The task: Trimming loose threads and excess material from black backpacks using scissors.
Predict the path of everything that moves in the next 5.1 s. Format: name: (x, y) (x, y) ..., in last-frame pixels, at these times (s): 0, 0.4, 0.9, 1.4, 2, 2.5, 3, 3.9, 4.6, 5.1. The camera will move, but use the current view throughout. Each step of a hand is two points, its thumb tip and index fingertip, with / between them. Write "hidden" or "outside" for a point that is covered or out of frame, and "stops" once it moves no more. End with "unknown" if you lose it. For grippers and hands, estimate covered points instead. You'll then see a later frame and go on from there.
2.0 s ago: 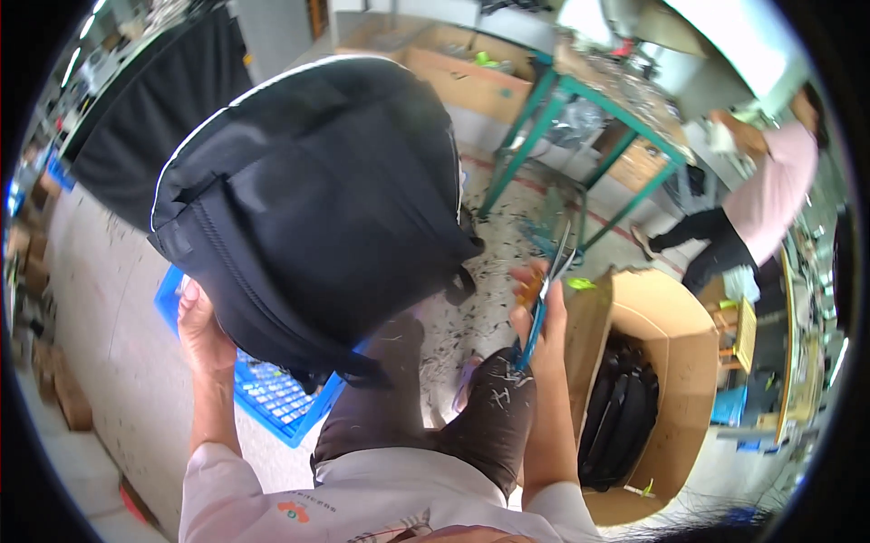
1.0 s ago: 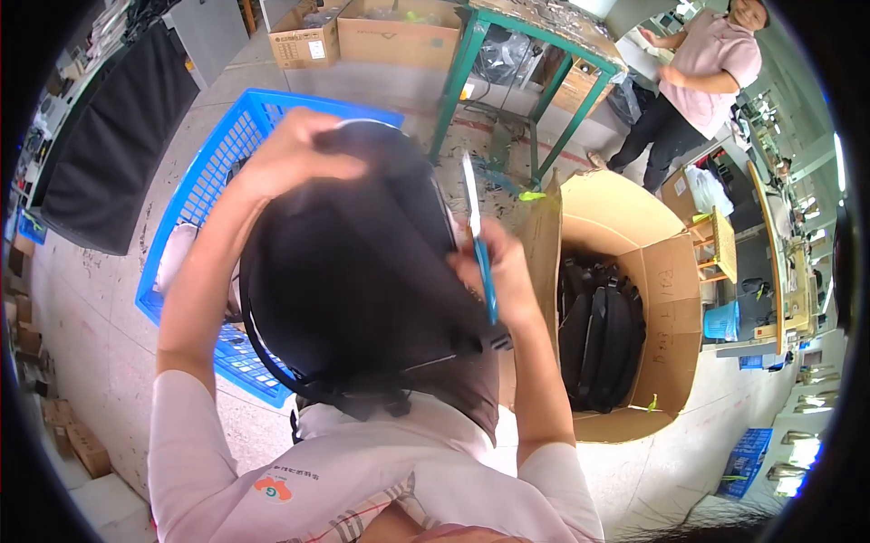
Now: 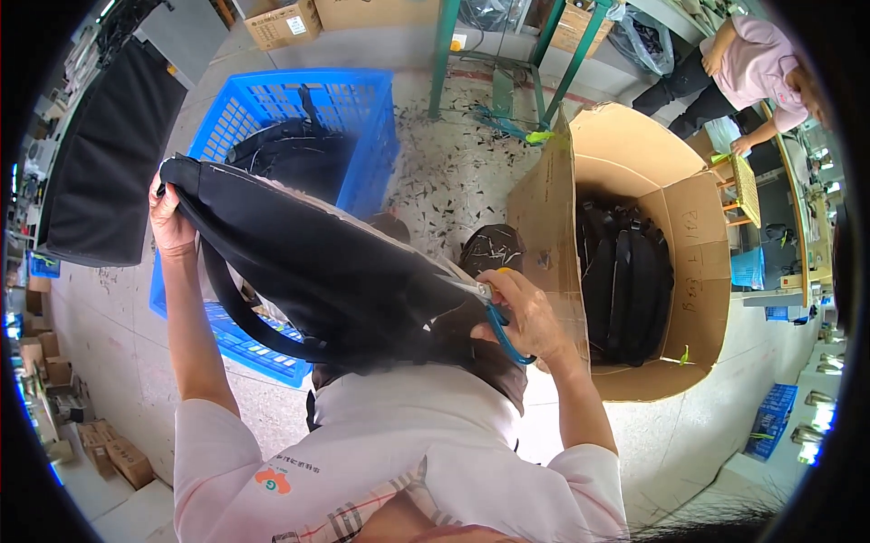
black backpack with white edging: (333, 278) (329, 280) (326, 272) (327, 276) (334, 275) (344, 281) (343, 273) (349, 255) (343, 245) (352, 240)
blue-handled scissors: (485, 296) (480, 298) (469, 288) (461, 285) (482, 276) (489, 315) (484, 309) (598, 327) (577, 404) (577, 421)
large open cardboard box: (625, 258) (625, 258) (625, 258) (625, 258) (625, 258) (625, 258) (625, 258) (630, 249) (619, 276) (613, 291)
left hand: (169, 193)/(172, 165) (173, 193)/(177, 169) (183, 192)/(186, 169) (184, 197)/(191, 175) (194, 193)/(199, 173) (194, 195)/(198, 173) (201, 193)/(204, 173) (249, 183)/(258, 161) (273, 166)/(281, 151) (293, 153)/(304, 134)
right hand: (474, 328)/(487, 279) (470, 325)/(479, 284) (459, 316)/(467, 274) (447, 316)/(459, 270) (459, 309)/(471, 275) (475, 341)/(486, 299) (469, 330)/(482, 296) (585, 338)/(600, 330) (564, 407)/(581, 401) (562, 424)/(578, 418)

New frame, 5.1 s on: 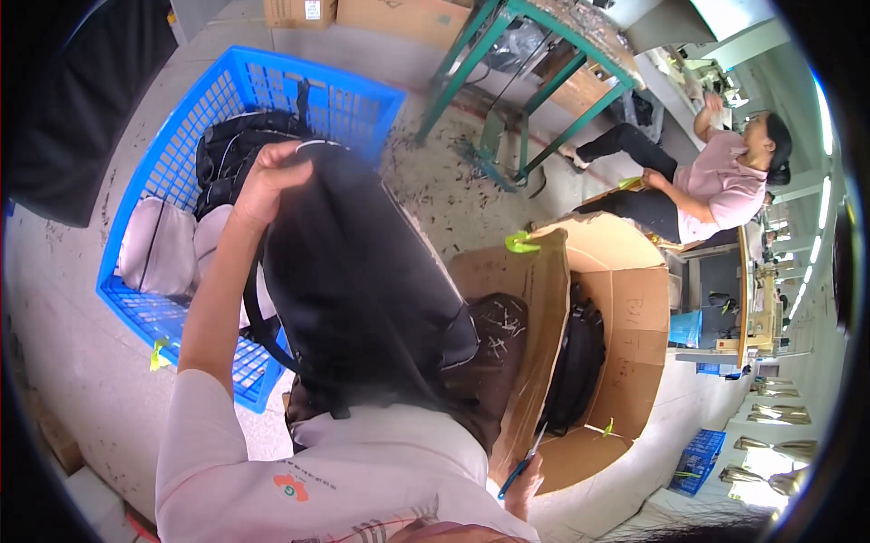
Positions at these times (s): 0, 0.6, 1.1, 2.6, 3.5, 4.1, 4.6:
black backpack with white edging: (360, 285) (352, 308) hidden (340, 311) (333, 312) stops
blue-handled scissors: (527, 459) (486, 336) (470, 341) (442, 312) (419, 294) (410, 287) (400, 279)
large open cardboard box: (571, 350) (569, 332) stops
left hand: (312, 173)/(327, 154) (244, 190)/(255, 159) unknown
right hand: (513, 461)/(528, 457) (467, 367)/(487, 319) (453, 363)/(463, 322) (428, 337)/(440, 290) (408, 323)/(418, 271) (396, 315)/(410, 270) (388, 308)/(400, 259)

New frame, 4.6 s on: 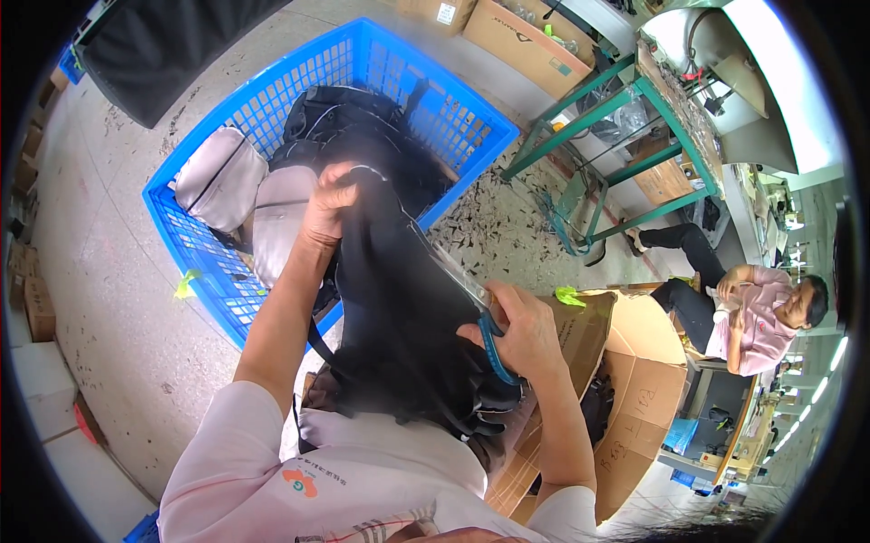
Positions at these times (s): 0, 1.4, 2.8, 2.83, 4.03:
blue-handled scissors: (484, 310) (480, 305) (494, 327) (493, 324) (483, 309)
left hand: (355, 188)/(361, 184) (343, 199)/(356, 187) (328, 198)/(351, 178) (328, 198)/(351, 178) (340, 203)/(359, 181)
right hand: (462, 332)/(490, 290) (461, 330)/(484, 295) (473, 350)/(499, 310) (473, 348)/(498, 308) (464, 336)/(490, 291)

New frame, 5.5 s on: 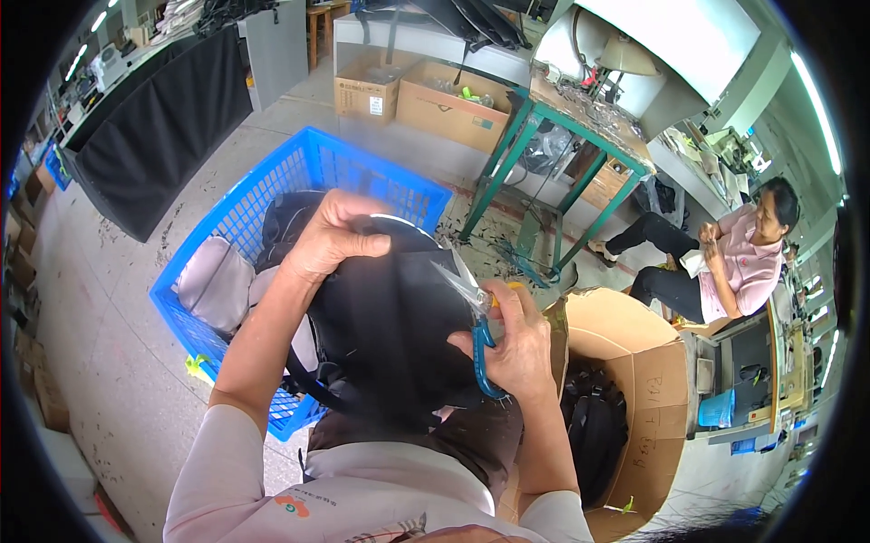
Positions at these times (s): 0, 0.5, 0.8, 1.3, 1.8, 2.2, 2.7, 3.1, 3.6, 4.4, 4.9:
black backpack with white edging: (394, 326) (389, 328) (387, 325) (388, 325) (390, 328) (390, 333) (395, 334) (398, 335) (433, 314) (446, 366) (445, 371)
blue-handled scissors: (481, 312) (472, 313) (469, 313) (461, 317) (470, 313) (473, 310) (489, 310) (499, 305) (569, 298) (569, 340) (576, 348)
left hand: (391, 255)/(399, 228) (376, 259)/(385, 234) (374, 252)/(382, 227) (377, 250)/(386, 230) (385, 258)/(398, 236) (402, 267)/(398, 257) (411, 269)/(419, 255) (430, 282)/(433, 265) (365, 288)/(372, 275) (413, 326)/(435, 305) (427, 333)/(452, 316)
right hand: (452, 339)/(489, 287) (444, 340)/(479, 290) (440, 339)/(475, 290) (431, 331)/(467, 291) (442, 333)/(475, 292) (455, 331)/(484, 284) (468, 334)/(489, 285) (456, 324)/(478, 281) (529, 312)/(546, 274) (549, 384)/(568, 315) (561, 383)/(574, 331)

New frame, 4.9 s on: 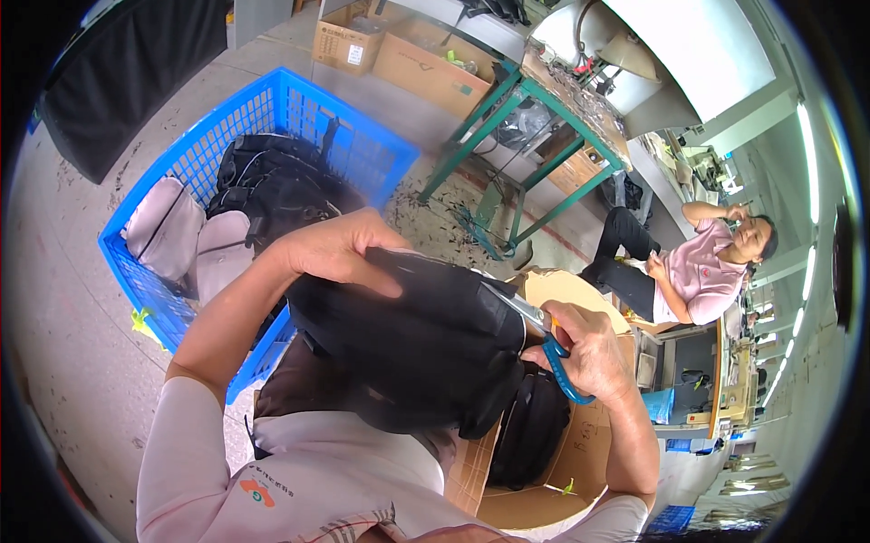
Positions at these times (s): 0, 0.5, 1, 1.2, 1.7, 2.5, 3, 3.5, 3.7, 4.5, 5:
black backpack with white edging: (408, 339) (412, 346) (421, 352) (422, 353) (428, 358) (414, 342) (417, 344) (414, 344) (417, 346) (415, 345) (411, 340)
blue-handled scissors: (544, 329) (545, 335) (546, 339) (545, 341) (542, 342) (528, 349) (540, 355) (525, 358) (519, 351) (512, 350) (512, 343)
left hand: (392, 297)/(420, 281) (403, 311)/(424, 291) (411, 321)/(434, 302) (413, 324)/(438, 306) (418, 329)/(437, 310) (342, 268)/(346, 249) (349, 268)/(355, 250) (337, 269)/(342, 253) (340, 273)/(344, 255) (348, 273)/(348, 259) (349, 271)/(354, 257)
right hand: (525, 363)/(544, 311) (525, 366)/(542, 319) (527, 372)/(543, 326) (530, 375)/(546, 330) (528, 375)/(542, 330) (508, 383)/(520, 340) (528, 390)/(542, 345) (514, 381)/(531, 350) (508, 381)/(522, 340) (499, 377)/(523, 348) (504, 373)/(520, 333)

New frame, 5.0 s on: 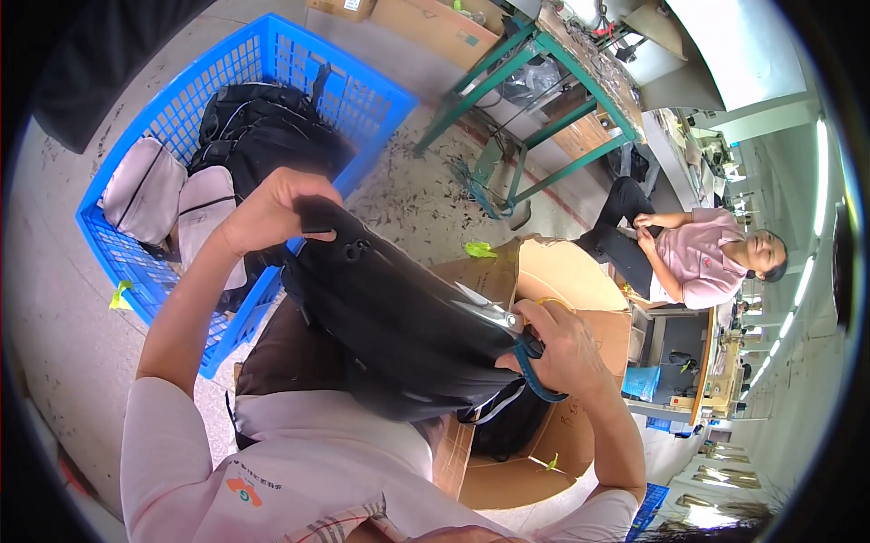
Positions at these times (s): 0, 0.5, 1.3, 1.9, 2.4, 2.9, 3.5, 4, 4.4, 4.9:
black backpack with white edging: (401, 319) (401, 321) (403, 321) (399, 325) (454, 336) (447, 350) (455, 352) (511, 341) hidden hidden
blue-handled scissors: (514, 326) (513, 329) (517, 329) (520, 323) (572, 350) (511, 282) (541, 301) (522, 292) (508, 285) (492, 278)
black backpack with pale pink panel: (209, 210) (209, 210) (209, 210) (209, 210) (209, 210) (209, 210) (209, 210) (209, 210) (209, 218) (241, 157)
left hand: (332, 238)/(338, 221) (334, 239)/(338, 219) (334, 243)/(341, 223) (378, 235)/(382, 213) (445, 260)/(454, 242) (446, 272)/(454, 252) (470, 264)/(478, 245) (264, 219)/(258, 223) (228, 229)/(214, 222) (184, 199)/(199, 180)
right hand: (502, 358)/(524, 316) (495, 361)/(518, 322) (500, 361)/(521, 322) (492, 347)/(508, 299) (543, 372)/(553, 339) (503, 330)/(509, 271) (511, 341)/(526, 291) (509, 301)/(519, 267) (445, 265)/(459, 247) (458, 264)/(484, 248)

